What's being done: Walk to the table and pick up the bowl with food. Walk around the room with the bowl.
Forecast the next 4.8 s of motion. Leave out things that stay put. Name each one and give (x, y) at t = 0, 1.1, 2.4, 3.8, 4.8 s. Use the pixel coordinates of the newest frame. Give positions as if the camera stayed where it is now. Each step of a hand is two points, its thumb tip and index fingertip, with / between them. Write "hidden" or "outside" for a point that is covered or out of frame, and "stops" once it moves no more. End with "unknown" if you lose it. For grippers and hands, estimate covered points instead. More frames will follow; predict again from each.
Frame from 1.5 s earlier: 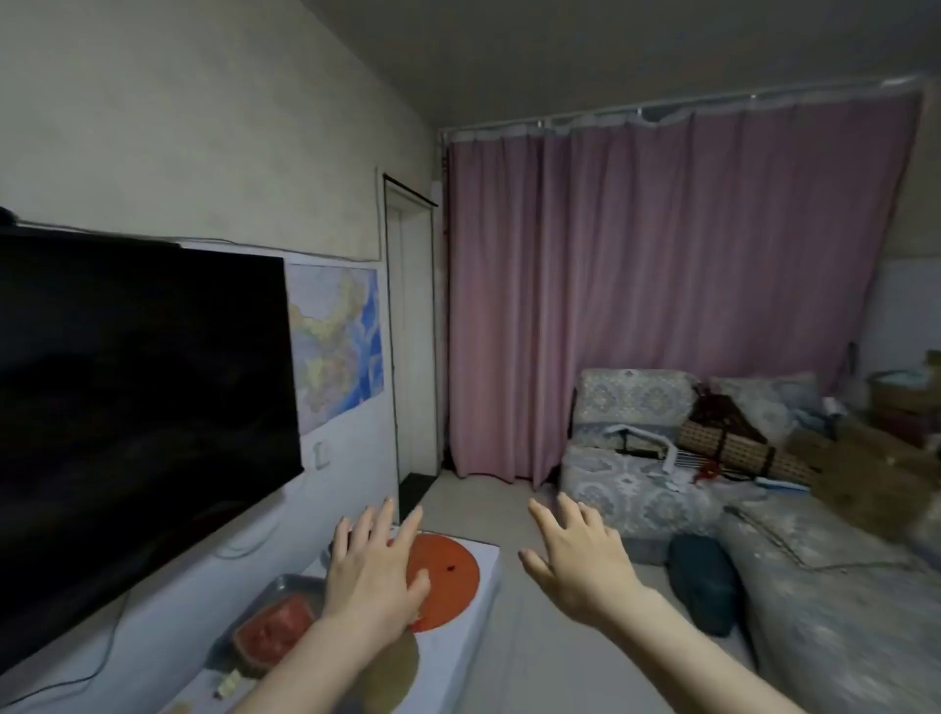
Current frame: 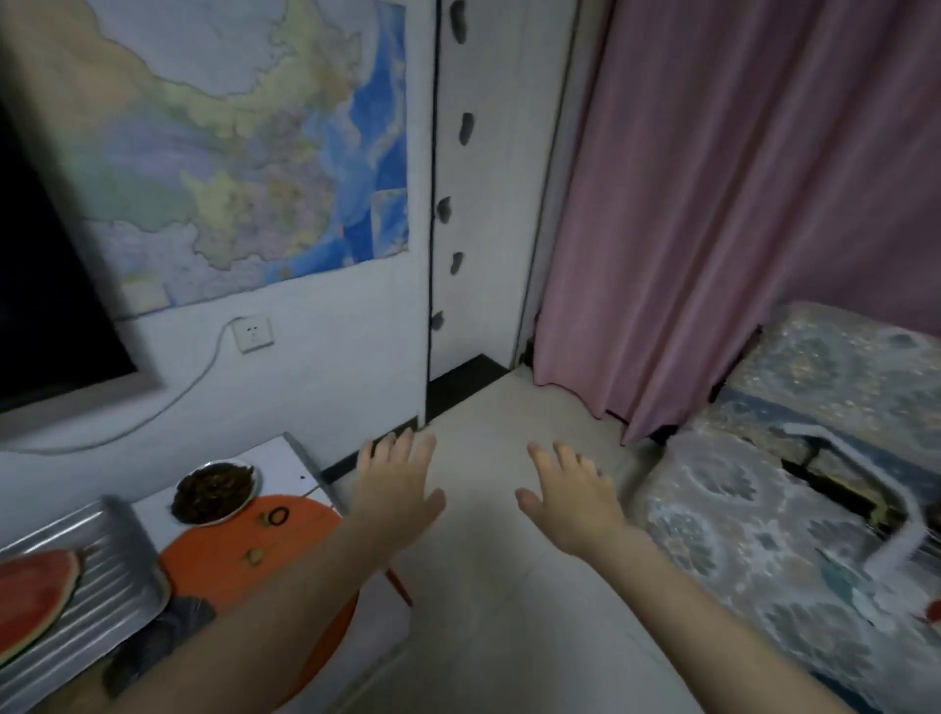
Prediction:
blue-rimmed bowl of stir-fried food: (213, 492) (213, 492) (213, 492) (216, 490) (196, 383)
left hand: (446, 483)/(433, 428) (328, 367)/(287, 361) (270, 499)/(217, 532) (256, 479)/(198, 532) (239, 380)/(169, 405)
right hand: (516, 483)/(532, 440) (354, 331)/(334, 320) (240, 453)/(193, 466) (247, 467)/(176, 487) (230, 372)/(143, 380)

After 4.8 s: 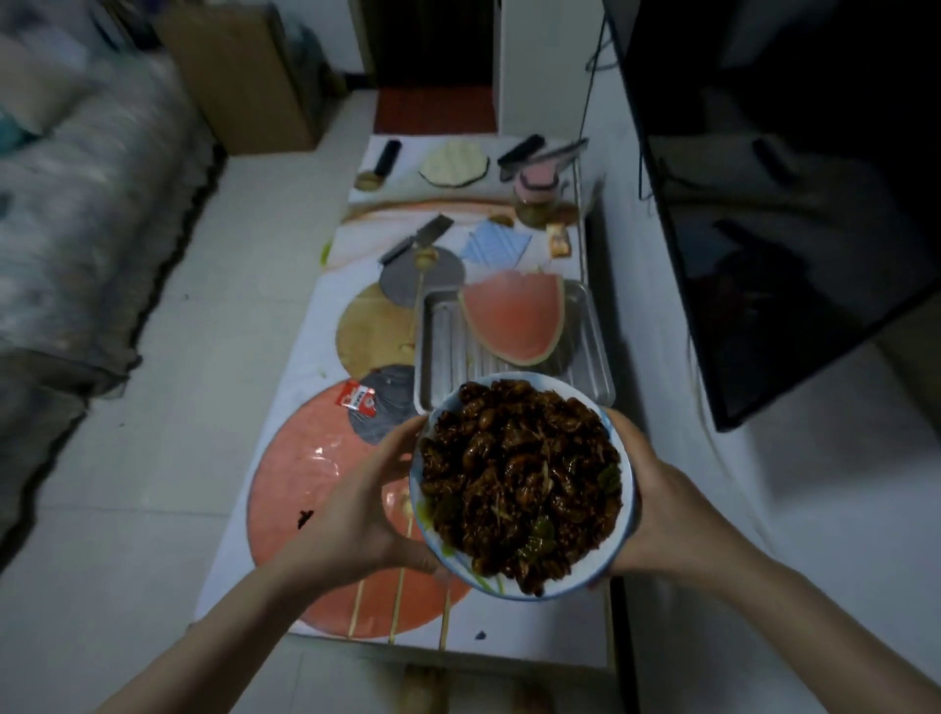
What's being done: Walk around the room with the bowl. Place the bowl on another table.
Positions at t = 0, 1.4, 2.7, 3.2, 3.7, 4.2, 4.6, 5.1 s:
blue-rimmed bowl of stir-fried food: (522, 484) outside outside outside outside outside outside outside
left hand: (465, 575)/(446, 406) outside outside outside outside outside outside outside/(474, 6)
right hand: (567, 585)/(585, 398) outside outside outside outside outside outside outside/(423, 17)

